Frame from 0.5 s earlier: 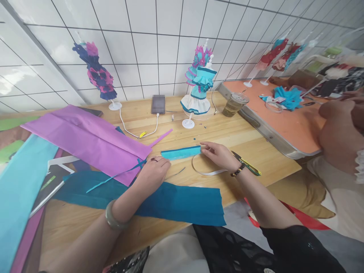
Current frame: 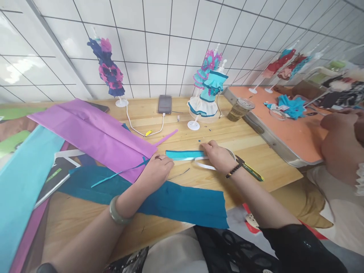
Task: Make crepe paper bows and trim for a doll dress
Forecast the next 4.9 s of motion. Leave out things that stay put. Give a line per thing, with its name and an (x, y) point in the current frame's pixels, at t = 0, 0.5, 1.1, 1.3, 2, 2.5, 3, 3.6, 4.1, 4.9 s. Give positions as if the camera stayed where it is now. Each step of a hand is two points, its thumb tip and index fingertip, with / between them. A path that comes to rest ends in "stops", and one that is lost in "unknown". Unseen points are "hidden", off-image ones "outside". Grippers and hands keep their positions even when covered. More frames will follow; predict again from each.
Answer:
white double-sided tape roll: (209, 163) (207, 167) (206, 165) (207, 167) (206, 160) (207, 156) (224, 158) stops
narrow purple crepe paper strip: (166, 138) (166, 138) (166, 138) (166, 138) (166, 138) (166, 138) (166, 138) (166, 138) (158, 144) (189, 157)
left hand: (169, 166)/(173, 168) (168, 166)/(170, 169) (167, 165)/(168, 167) (167, 165)/(169, 166) (168, 165)/(171, 167) (169, 165)/(173, 164) (166, 165)/(174, 155) (162, 156)/(163, 145) (151, 147)/(150, 140) (172, 165)/(165, 141)
right hand: (209, 153)/(204, 148) (212, 150)/(207, 146) (213, 155)/(211, 157) (213, 156)/(213, 160) (213, 152)/(212, 141) (208, 159)/(208, 162) (230, 159)/(230, 161) (216, 153)/(214, 143) (165, 141)/(165, 142) (197, 162)/(199, 167)

